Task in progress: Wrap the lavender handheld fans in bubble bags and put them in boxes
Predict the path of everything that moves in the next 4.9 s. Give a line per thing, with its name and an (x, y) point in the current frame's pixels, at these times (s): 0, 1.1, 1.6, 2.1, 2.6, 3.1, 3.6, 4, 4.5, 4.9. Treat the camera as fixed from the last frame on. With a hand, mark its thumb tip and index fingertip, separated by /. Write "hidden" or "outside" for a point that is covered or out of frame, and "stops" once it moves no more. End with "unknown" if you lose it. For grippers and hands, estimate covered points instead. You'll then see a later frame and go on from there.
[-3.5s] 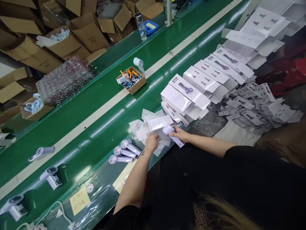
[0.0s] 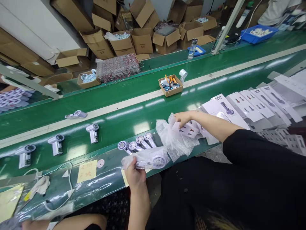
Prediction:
lavender handheld fan: (151, 162) (173, 133) hidden hidden hidden hidden hidden hidden hidden hidden
lavender handheld fan: (150, 140) (150, 140) (150, 139) (157, 135) (219, 141) (211, 151) (203, 149) stops
clear bubble bag: (145, 160) (171, 132) (170, 89) hidden hidden hidden hidden hidden hidden hidden
clear bubble bag: hidden hidden hidden (182, 135) (182, 134) (188, 131) (188, 130) (188, 127) (181, 123) (188, 131)
white printed fan box: (188, 128) (176, 133) (170, 94) (177, 93) (186, 92) stops
left hand: (134, 157)/(131, 156) (180, 144)/(178, 133) (155, 142)/(153, 146) (162, 137)/(162, 137) (190, 144)/(191, 144) (196, 141)/(195, 141) (194, 140)/(192, 141) (198, 140)/(198, 142) (190, 134)/(188, 135) (190, 135)/(188, 138)
right hand: (180, 129)/(180, 126) (180, 141)/(176, 132) (176, 99)/(173, 88) (178, 101)/(178, 97) (222, 135)/(218, 133) (215, 147)/(210, 143) (204, 143)/(202, 142) (206, 138)/(202, 134) (212, 143)/(203, 134) (209, 144)/(203, 142)

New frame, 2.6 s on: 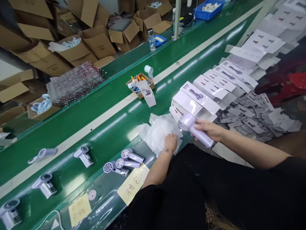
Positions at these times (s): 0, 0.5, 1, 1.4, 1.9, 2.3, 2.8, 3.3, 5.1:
lavender handheld fan: (195, 130) (195, 140) (187, 140) (187, 137) (188, 138) (188, 140) (192, 146) (191, 141) (165, 128)
clear bubble bag: (165, 132) (168, 129) (164, 130) (164, 126) (155, 126) (163, 133) (169, 130) (173, 133) (161, 129)
white printed fan box: hidden hidden hidden hidden hidden hidden (205, 98) (205, 98) (173, 127)
left hand: (175, 139)/(176, 138) (178, 135)/(178, 135) (172, 138)/(172, 139) (177, 137)/(177, 138) (167, 134)/(167, 135) (166, 136)/(166, 138) (175, 151)/(178, 150) (185, 138)/(183, 140) (163, 133)/(158, 133)
right hand: (193, 126)/(191, 124) (194, 137)/(189, 134) (183, 137)/(182, 136) (183, 132)/(180, 128) (188, 135)/(180, 128) (185, 138)/(181, 137) (186, 139)/(187, 138) (192, 140)/(197, 140) (175, 135)/(175, 126)

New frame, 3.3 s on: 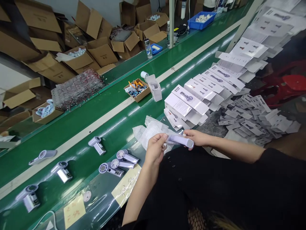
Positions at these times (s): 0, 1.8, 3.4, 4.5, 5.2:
lavender handheld fan: (178, 139) (156, 128) hidden hidden hidden
lavender handheld fan: (127, 157) (127, 157) (129, 156) (177, 149) (176, 147)
clear bubble bag: (161, 132) (151, 129) (140, 90) hidden hidden
clear bubble bag: hidden hidden (157, 137) (155, 137) (161, 130)
white printed fan box: (190, 100) (166, 128) (145, 98) (152, 89) (152, 89)
left hand: (170, 136)/(169, 138) (152, 132)/(149, 132) (130, 152)/(130, 156) (168, 148)/(168, 148) (168, 145)/(169, 142)
right hand: (179, 138)/(184, 138) (166, 135)/(166, 127) (146, 97)/(143, 91) (176, 151)/(172, 145) (176, 143)/(176, 140)

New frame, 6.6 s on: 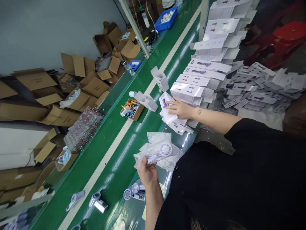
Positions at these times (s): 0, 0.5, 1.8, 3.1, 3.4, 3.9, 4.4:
lavender handheld fan: (158, 154) (157, 151) (164, 153) hidden hidden hidden hidden
lavender handheld fan: (138, 188) (138, 188) (138, 188) (143, 181) (159, 148) (189, 162) (189, 158)
white printed fan box: (168, 107) (172, 139) (171, 144) hidden (144, 106) stops
left hand: (146, 157)/(144, 157) (143, 160)/(142, 157) (174, 159)/(171, 150) (144, 178)/(149, 177) (171, 156)/(173, 156) (175, 157)/(178, 156) (175, 157)/(174, 158)
right hand: (173, 113)/(169, 114) (165, 143)/(162, 143) (167, 145)/(169, 145) unknown

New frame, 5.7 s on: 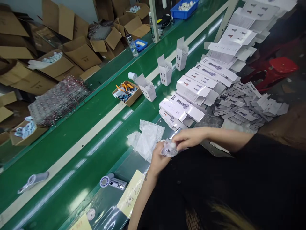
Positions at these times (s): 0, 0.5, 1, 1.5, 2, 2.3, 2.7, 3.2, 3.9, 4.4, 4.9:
lavender handheld fan: (169, 149) (136, 139) (119, 102) (129, 105) hidden hidden hidden hidden hidden hidden hidden
lavender handheld fan: (113, 183) (113, 183) (113, 183) (113, 183) (107, 184) (112, 178) (161, 134) (172, 155) (181, 152) (184, 155) (180, 153)
clear bubble bag: (168, 149) (133, 143) (121, 110) (132, 110) hidden hidden hidden hidden hidden hidden hidden
clear bubble bag: hidden hidden hidden hidden (144, 143) (144, 143) (145, 143) (147, 141) (147, 142) (152, 143) (151, 143)
white printed fan box: (187, 108) (159, 108) (133, 109) (132, 105) (138, 100) (142, 97) stops
left hand: (172, 152)/(168, 145) (124, 147)/(122, 145) (115, 108)/(112, 110) (139, 109)/(131, 105) (112, 171)/(106, 183) (119, 174)/(120, 178) (156, 155)/(153, 153) (152, 150)/(154, 147) (156, 146)/(156, 143) (160, 149)/(157, 142) (162, 150)/(160, 145)

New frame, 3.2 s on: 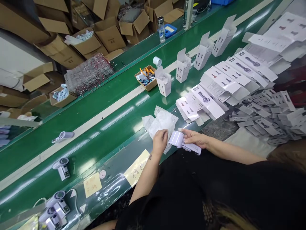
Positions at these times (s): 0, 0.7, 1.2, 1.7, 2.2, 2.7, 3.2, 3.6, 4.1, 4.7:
lavender handheld fan: (185, 142) (195, 141) (197, 144) (193, 142) (190, 139) (191, 136) (192, 137) (193, 138) (195, 145) (193, 141)
clear bubble bag: (162, 125) (163, 125) (168, 126) (167, 126) (170, 124) (176, 117) (173, 121) (171, 125) (173, 134) (174, 133)
left hand: (166, 133)/(168, 131) (172, 129)/(172, 127) (176, 133)/(173, 126) (177, 134)/(177, 130) (175, 135)/(176, 131) (176, 139)/(178, 138) (179, 131)/(180, 129) (188, 140)/(184, 134) (192, 141)/(194, 140) (188, 138)/(189, 134)
right hand: (184, 141)/(178, 132) (192, 138)/(182, 131) (197, 140)/(187, 133) (191, 139)/(189, 136) (188, 137)/(187, 133) (192, 132)/(190, 127) unknown

